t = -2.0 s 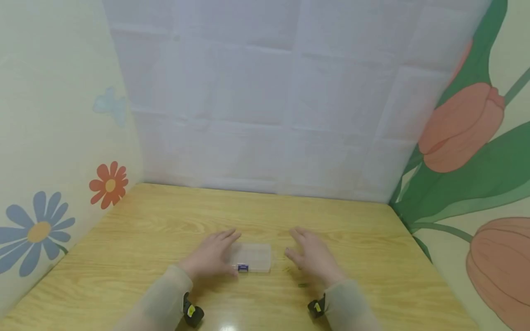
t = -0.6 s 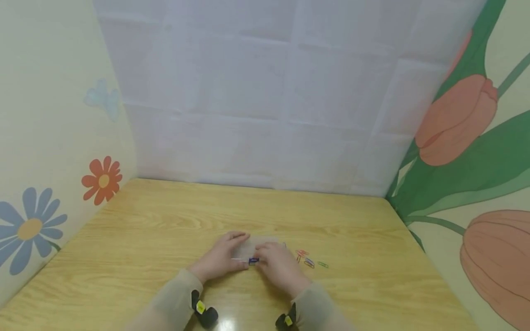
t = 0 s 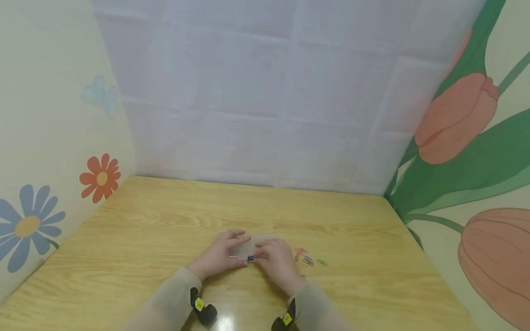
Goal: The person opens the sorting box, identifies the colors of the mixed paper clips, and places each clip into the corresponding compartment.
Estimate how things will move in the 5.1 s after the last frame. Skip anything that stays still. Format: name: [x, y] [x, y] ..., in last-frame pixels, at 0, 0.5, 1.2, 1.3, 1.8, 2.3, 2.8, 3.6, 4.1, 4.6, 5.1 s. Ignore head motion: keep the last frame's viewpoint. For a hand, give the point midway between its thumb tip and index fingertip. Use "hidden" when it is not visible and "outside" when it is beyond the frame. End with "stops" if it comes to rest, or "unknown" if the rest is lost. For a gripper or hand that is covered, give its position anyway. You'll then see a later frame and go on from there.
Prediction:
left hand: [240, 249] [239, 250] [239, 250] [239, 250] [239, 249] [239, 250] [237, 251] [230, 250] [226, 240] stops
right hand: [244, 259] [243, 261] [243, 263] [243, 266] [243, 268] [252, 250] [253, 253] [254, 251] [259, 235] [261, 223] [261, 215]

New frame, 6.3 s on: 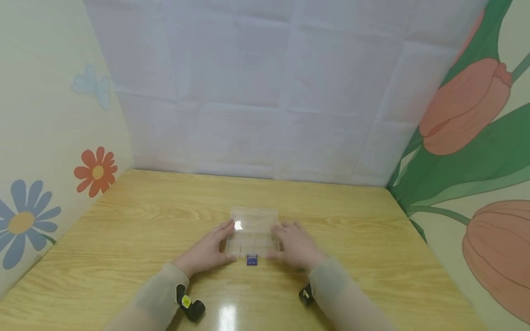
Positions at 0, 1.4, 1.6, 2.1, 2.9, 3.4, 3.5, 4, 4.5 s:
right hand: [259, 241] [268, 236] [277, 233] [301, 237] [315, 254] stops

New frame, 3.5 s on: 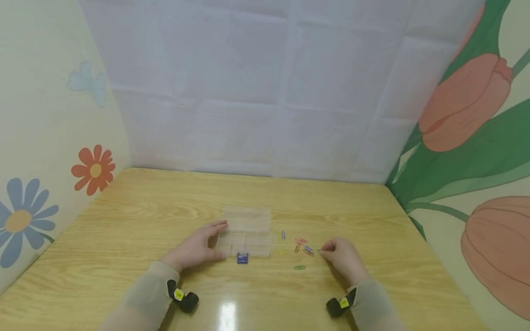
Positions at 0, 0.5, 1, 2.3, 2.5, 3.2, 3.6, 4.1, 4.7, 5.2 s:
green paper clip: [320, 252] [321, 252] [320, 252] [310, 243] [297, 240] [258, 233] [237, 233] [224, 233] [222, 236] [223, 238]
right hand: [313, 252] [313, 253] [312, 253] [302, 245] [288, 241] [249, 234] [228, 233] [214, 232] [213, 234] [222, 228]

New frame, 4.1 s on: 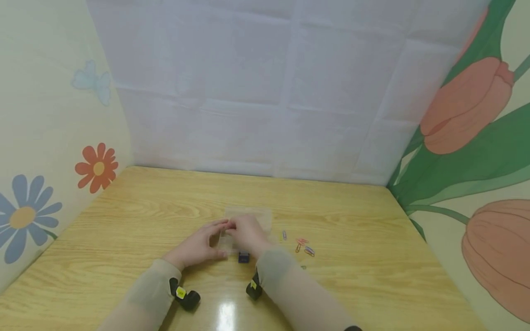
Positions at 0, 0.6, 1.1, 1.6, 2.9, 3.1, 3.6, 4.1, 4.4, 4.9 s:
green paper clip: [303, 267] [303, 267] [303, 267] [303, 267] [303, 267] [303, 267] [298, 268] [298, 266] [296, 264] [289, 253]
right hand: [216, 231] [215, 233] [224, 227] [253, 226] [292, 262] [290, 266] [290, 269] [289, 266] [288, 263] [281, 253]

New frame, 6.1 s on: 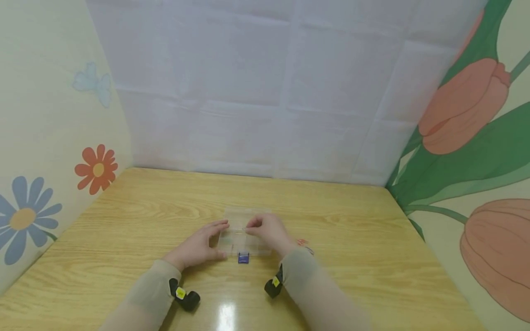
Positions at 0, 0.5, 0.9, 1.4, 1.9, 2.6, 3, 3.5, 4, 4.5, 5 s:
green paper clip: [244, 231] [225, 233] [224, 235] stops
right hand: [237, 230] [219, 233] [216, 233] [218, 231] [244, 228] [278, 230] [292, 237] [295, 240] [295, 242] [296, 240] [289, 236]

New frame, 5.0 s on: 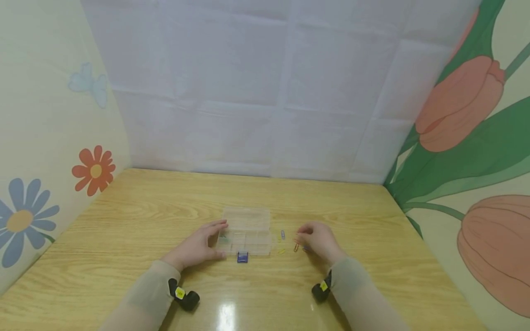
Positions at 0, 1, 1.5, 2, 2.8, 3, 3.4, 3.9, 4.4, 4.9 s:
pink paper clip: [296, 235] [256, 228] [240, 232] [237, 235] stops
right hand: [288, 235] [248, 229] [233, 232] [227, 233] [237, 229] [247, 227] [270, 226] [286, 235] [289, 240] [289, 242]

